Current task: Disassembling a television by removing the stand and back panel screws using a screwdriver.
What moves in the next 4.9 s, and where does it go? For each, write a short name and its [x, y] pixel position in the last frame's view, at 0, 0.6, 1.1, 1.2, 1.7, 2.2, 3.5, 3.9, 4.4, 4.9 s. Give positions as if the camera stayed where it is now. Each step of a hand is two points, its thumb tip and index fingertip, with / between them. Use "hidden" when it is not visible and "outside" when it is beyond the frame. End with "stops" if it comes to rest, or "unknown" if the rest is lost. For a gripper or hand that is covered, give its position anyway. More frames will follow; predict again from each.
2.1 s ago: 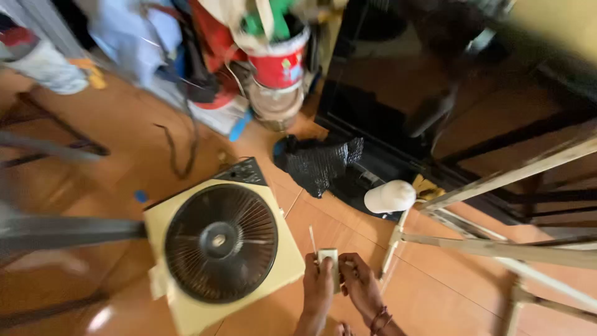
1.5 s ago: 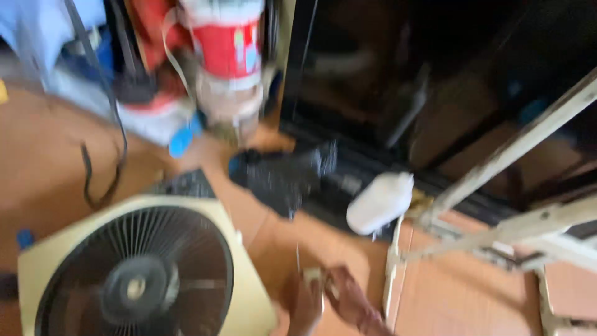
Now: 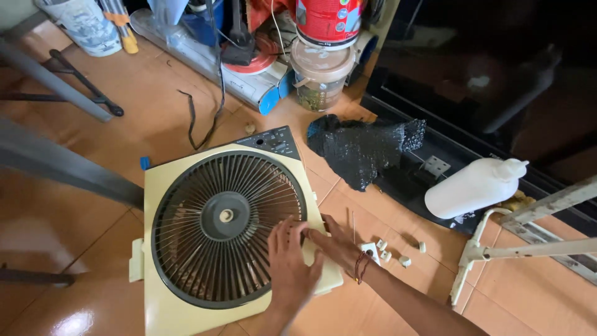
cream box fan with dark grille: [229, 224] [218, 239] [223, 236] [224, 238] [218, 237] [219, 237] [280, 222] [242, 229] [161, 262] [168, 267]
white plastic bracket: [370, 254] [370, 254] [368, 257] [369, 259] [369, 254] [331, 241] [358, 159] [234, 137] [243, 196] [248, 207]
left hand: [319, 250]/[307, 225] [312, 251]/[294, 225] [317, 262]/[301, 234] [327, 256]/[301, 240] [308, 258]/[290, 246] [304, 266]/[289, 261] [264, 204]/[258, 213] [187, 209]/[200, 216] [298, 290]/[253, 206] [263, 287]/[230, 246]
right hand: [305, 228]/[306, 224] [297, 285]/[304, 268] [356, 262]/[366, 249] [356, 268]/[368, 247] [367, 270]/[368, 257] [324, 246]/[324, 234] [363, 163]/[363, 142] [258, 144]/[257, 114] [262, 194]/[255, 182] [263, 203]/[258, 192]

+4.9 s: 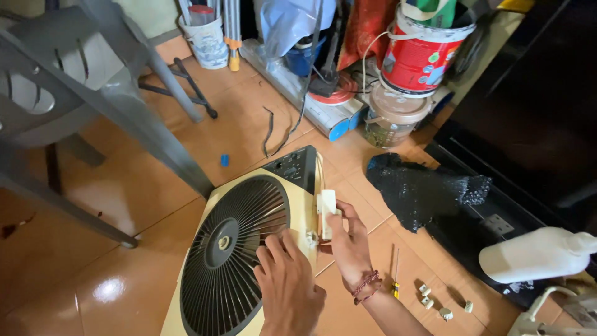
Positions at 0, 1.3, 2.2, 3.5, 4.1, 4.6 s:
cream box fan with dark grille: [238, 247] [341, 200] [330, 201] [330, 203] [330, 199] [340, 199]
white plastic bracket: [326, 211] [388, 257] [379, 266] [375, 274] [368, 263] [355, 250]
left hand: [311, 290]/[293, 243] [334, 277]/[363, 221] [339, 286]/[366, 233] [337, 278]/[396, 255] [330, 276]/[386, 253] [324, 264]/[377, 236]
right hand: [331, 213]/[326, 204] [386, 262]/[391, 251] [373, 271]/[383, 268] [379, 270]/[390, 267] [370, 265]/[386, 256] [363, 254]/[373, 238]

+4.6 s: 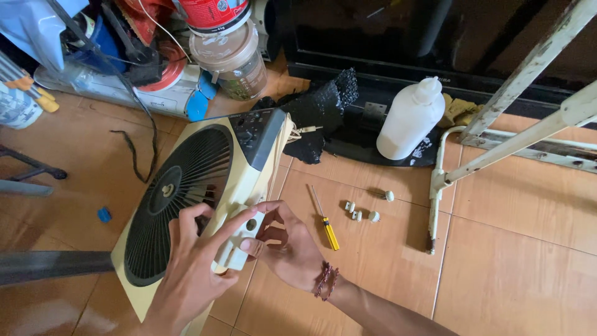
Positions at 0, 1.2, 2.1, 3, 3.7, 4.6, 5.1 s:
cream box fan with dark grille: [196, 201] [182, 230] [188, 217] [182, 214] [189, 204] [184, 202] [184, 201]
white plastic bracket: [241, 240] [225, 269] [223, 259] [216, 244] stops
yellow-handled screwdriver: [326, 222] [326, 222] [326, 222] [322, 220] [270, 234] [260, 227] [261, 225]
left hand: [227, 270]/[253, 212] [203, 319]/[239, 256] [204, 299]/[231, 277] [199, 282]/[213, 260] [199, 274]/[218, 251] stops
right hand: [242, 244]/[253, 215] [224, 287]/[242, 245] [226, 276]/[235, 233] [322, 225]/[317, 207] [286, 245]/[278, 247] [271, 239]/[261, 239] [269, 239]/[263, 240]

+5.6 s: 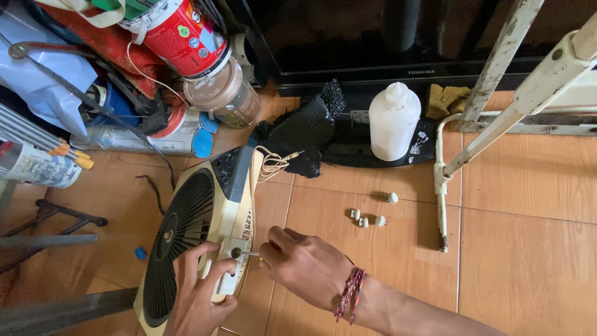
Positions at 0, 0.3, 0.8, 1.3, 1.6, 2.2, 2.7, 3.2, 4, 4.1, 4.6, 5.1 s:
cream box fan with dark grille: [196, 237] [196, 238] [196, 238] [196, 238] [196, 238] [192, 244] [193, 246] [193, 248] [192, 249] [191, 249] [190, 251] [196, 256]
white plastic bracket: [231, 265] [231, 266] [233, 266] [237, 265] [240, 265] [251, 265] [260, 265] [260, 268] [260, 271] [261, 272] [260, 278] [276, 283]
yellow-handled screwdriver: [259, 255] [263, 255] [261, 257] [267, 256] [268, 255] [291, 257] [295, 258] [297, 257] [295, 262] [293, 263] [305, 270] [315, 279]
left hand: [221, 298]/[232, 273] [219, 299]/[232, 275] [222, 299]/[235, 273] [226, 298]/[239, 272] [229, 297]/[243, 271] [234, 299]/[238, 258] [244, 289]/[247, 251] [236, 303]/[251, 241] [242, 292]/[246, 254] [242, 292]/[245, 251] [234, 309]/[250, 250] [263, 285]/[259, 257]
right hand: [277, 253]/[283, 267] [290, 260]/[265, 249] [273, 262]/[272, 263] [266, 263]/[278, 256] [265, 259]/[289, 259] [280, 261]/[296, 259] [290, 263]/[301, 256] [290, 258]/[307, 258] [302, 266]/[302, 261] [299, 266]/[300, 261] [297, 269]/[311, 277] [317, 284]/[322, 280]

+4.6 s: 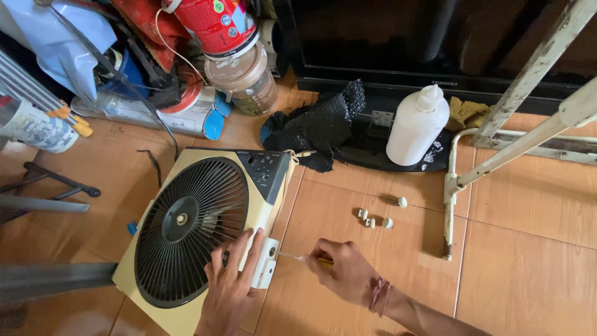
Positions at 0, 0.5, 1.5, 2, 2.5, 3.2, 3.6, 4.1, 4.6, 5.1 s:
white plastic bracket: [265, 262] [279, 270] [286, 273] [286, 276] [286, 274] stops
yellow-handled screwdriver: [312, 259] [318, 271] [326, 276] stops
left hand: [234, 291]/[259, 233] [265, 271]/[265, 242] [290, 284]/[293, 251] [288, 290]/[291, 253] [288, 288]/[289, 254] [289, 286]/[288, 254] [289, 286]/[285, 252] [294, 283]/[273, 249] stops
right hand: [304, 258]/[316, 267] [319, 276]/[325, 272] [317, 284]/[327, 272] [318, 285]/[330, 279] [319, 278]/[332, 286] [315, 277]/[326, 275] [315, 279]/[320, 278] [315, 283]/[325, 275] stops

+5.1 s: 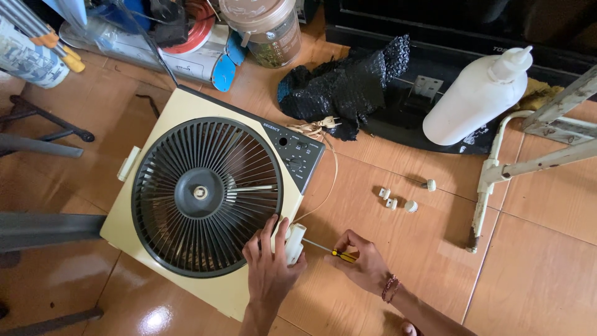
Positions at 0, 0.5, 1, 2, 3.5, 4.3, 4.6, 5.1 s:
left hand: [300, 255]/[286, 221] [301, 254]/[285, 221] [301, 254]/[285, 222] [300, 255]/[285, 222] [298, 262]/[293, 222] [293, 261]/[300, 225] stops
right hand: [327, 258]/[339, 255] [326, 257]/[340, 258] [326, 258]/[342, 260] [328, 255]/[340, 253] [329, 253]/[336, 261] [326, 259]/[333, 254] [328, 251]/[327, 256] [328, 242]/[337, 259]

